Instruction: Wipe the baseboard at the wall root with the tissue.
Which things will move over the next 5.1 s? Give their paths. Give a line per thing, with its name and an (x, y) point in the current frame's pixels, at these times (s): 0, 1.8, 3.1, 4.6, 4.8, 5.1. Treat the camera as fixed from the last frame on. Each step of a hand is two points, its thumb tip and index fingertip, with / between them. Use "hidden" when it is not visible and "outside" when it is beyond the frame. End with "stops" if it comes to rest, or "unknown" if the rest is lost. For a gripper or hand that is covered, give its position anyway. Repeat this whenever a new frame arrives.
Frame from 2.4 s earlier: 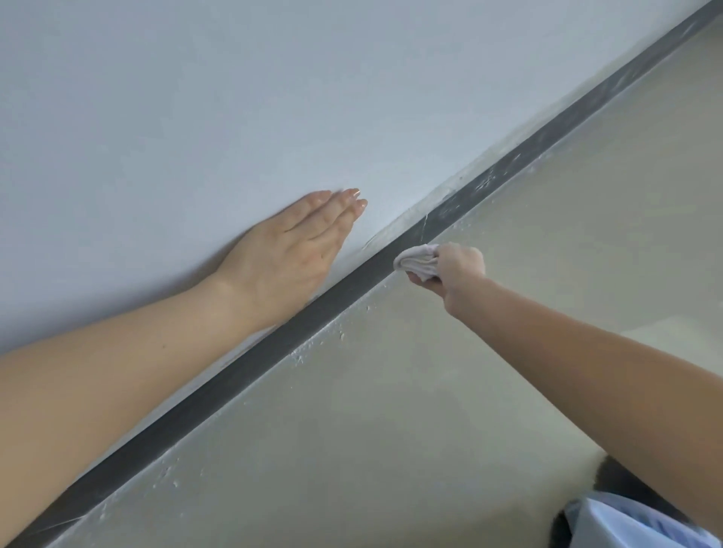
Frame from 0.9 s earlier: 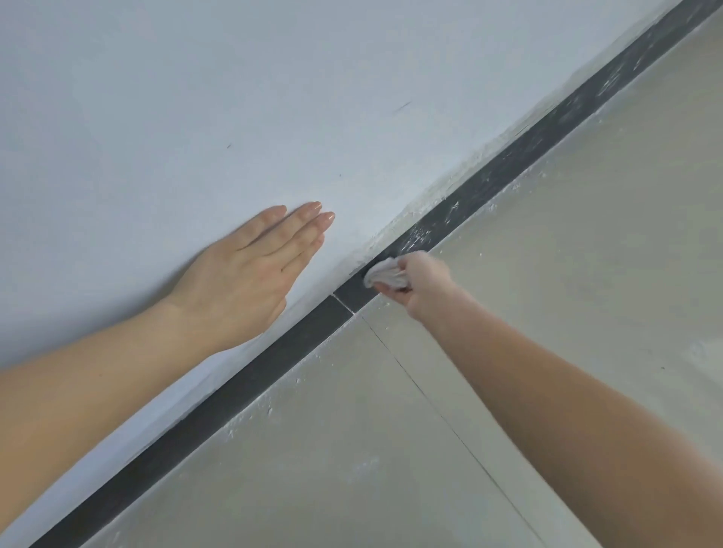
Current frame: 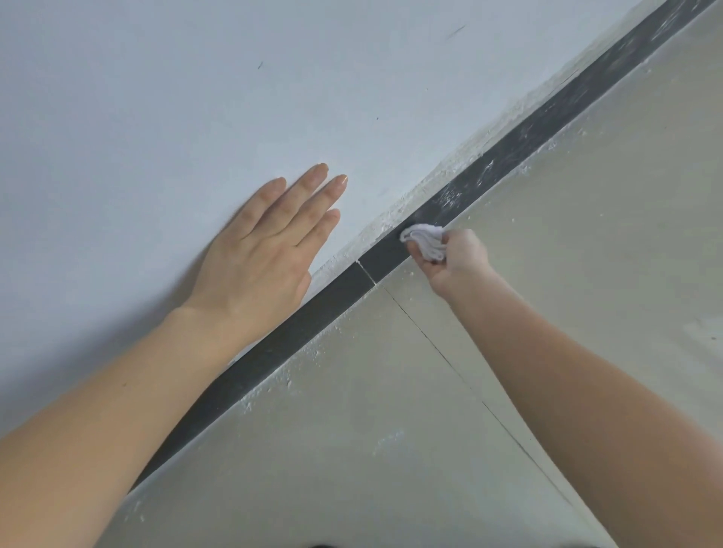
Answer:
folded white tissue: (425, 241) (500, 187) (445, 245) (562, 128) (526, 167) (472, 205)
left hand: (297, 249)/(328, 195) (314, 252)/(341, 202) (411, 191)/(450, 135) (424, 174)/(448, 127) stops
right hand: (424, 241)/(420, 235) (509, 195)/(504, 186) (460, 242)/(447, 239) (566, 125)/(581, 113) (536, 165)/(532, 158) (483, 197)/(483, 189)

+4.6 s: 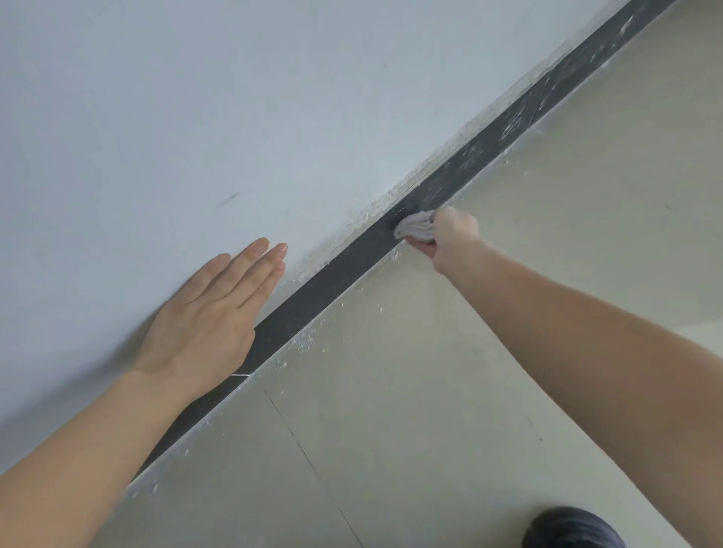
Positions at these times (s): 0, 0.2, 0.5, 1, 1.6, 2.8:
folded white tissue: (416, 227) (377, 269) (335, 300) (361, 279) (432, 202) (378, 239)
left hand: (243, 306)/(275, 252) (243, 304)/(276, 251) (243, 305)/(274, 251) (247, 305)/(275, 250) (244, 305)/(275, 250) (354, 179)/(393, 117)
right hand: (422, 222)/(429, 217) (390, 265)/(380, 263) (348, 290)/(345, 285) (371, 275)/(365, 272) (439, 205)/(427, 198) (388, 236)/(384, 231)

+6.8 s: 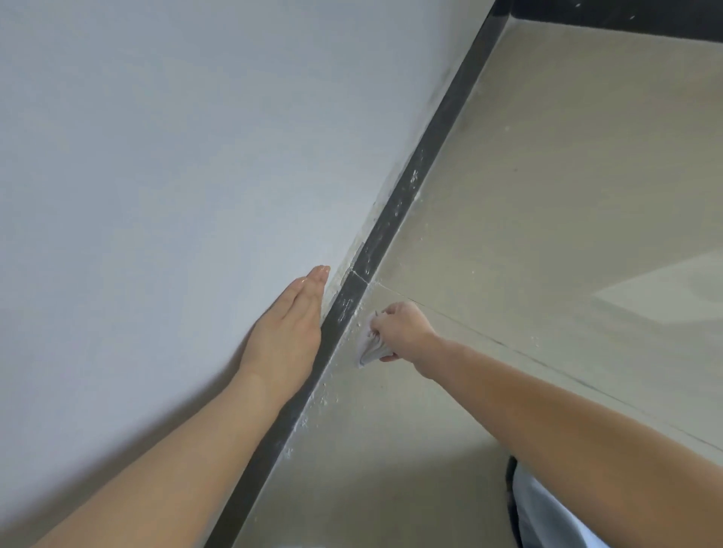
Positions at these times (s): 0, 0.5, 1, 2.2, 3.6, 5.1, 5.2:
folded white tissue: (373, 345) (333, 369) (378, 301) (398, 213) (419, 186) (407, 198) (419, 177)
right hand: (379, 325)/(374, 331) (329, 346)/(325, 345) (380, 292)/(380, 286) (402, 217)/(396, 211) (426, 186)/(425, 181) (412, 184)/(408, 185) (425, 162)/(424, 162)

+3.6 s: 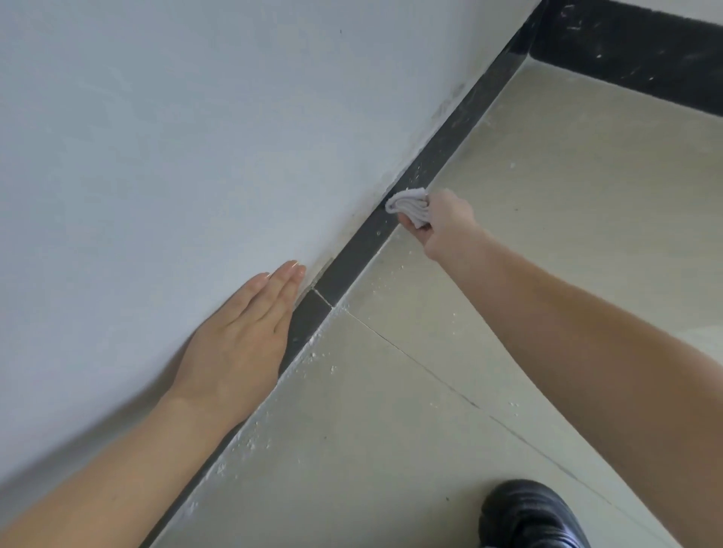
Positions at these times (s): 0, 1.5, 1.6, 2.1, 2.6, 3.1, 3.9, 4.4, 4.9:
folded white tissue: (410, 206) (394, 218) (412, 197) (384, 242) (470, 139) (434, 154) (484, 102) (380, 252) (478, 137)
left hand: (270, 324)/(294, 271) (361, 225)/(364, 179) (353, 226)/(364, 171) (373, 227)/(363, 169) (386, 174)/(417, 116) (401, 160)/(420, 94) (420, 132)/(427, 78) (450, 105)/(464, 74) (448, 102)/(457, 75)
right hand: (417, 207)/(418, 200) (402, 202)/(398, 204) (420, 181)/(419, 182) (386, 232)/(384, 243) (472, 143)/(481, 135) (443, 141)/(440, 136) (493, 96)/(504, 85) (384, 243)/(379, 241) (483, 134)/(488, 127)

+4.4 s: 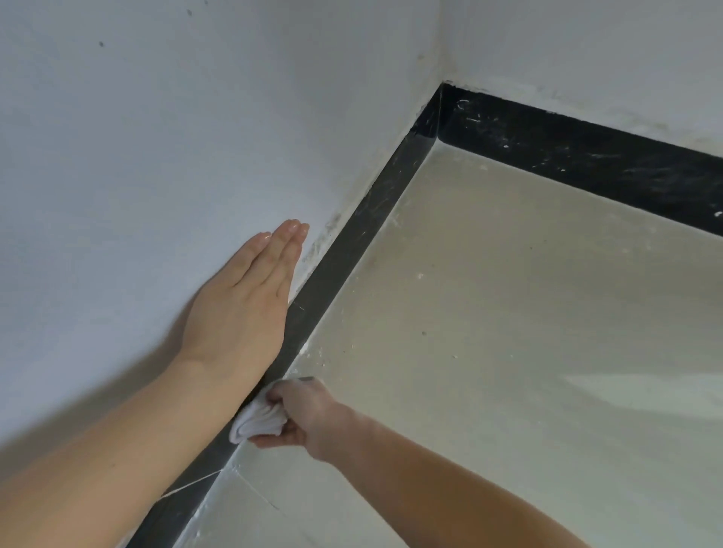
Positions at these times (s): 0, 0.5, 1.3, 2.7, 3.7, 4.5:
folded white tissue: (259, 417) (373, 256) (379, 261) (424, 168) (426, 146) (346, 258)
left hand: (278, 302)/(310, 240) (276, 298)/(304, 238) (338, 206)/(357, 156) (335, 198)/(339, 146) (337, 196)/(340, 150) (344, 211)/(366, 159)
right hand: (265, 402)/(259, 402) (379, 251)/(383, 246) (381, 245)/(383, 242) (418, 171)/(416, 168) (431, 150)/(419, 146) (344, 265)/(334, 263)

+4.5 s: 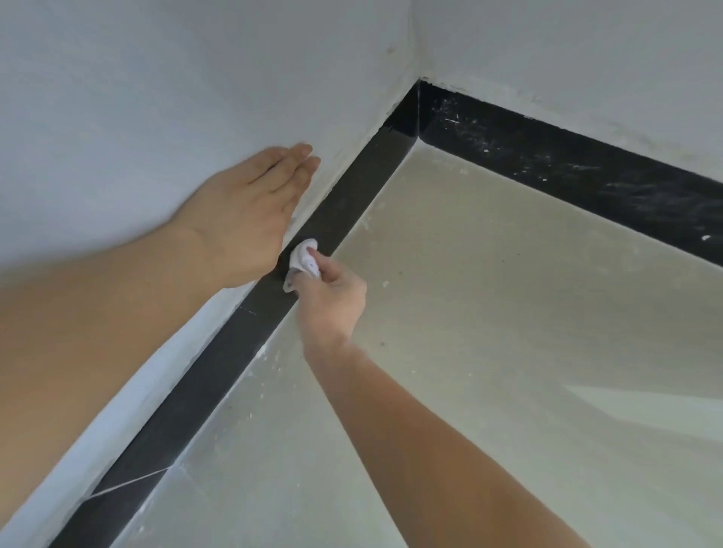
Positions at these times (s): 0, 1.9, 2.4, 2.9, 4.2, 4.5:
folded white tissue: (302, 263) outside outside outside outside outside
left hand: (291, 217)/(318, 161) outside unknown
right hand: (299, 271)/(288, 268) outside unknown

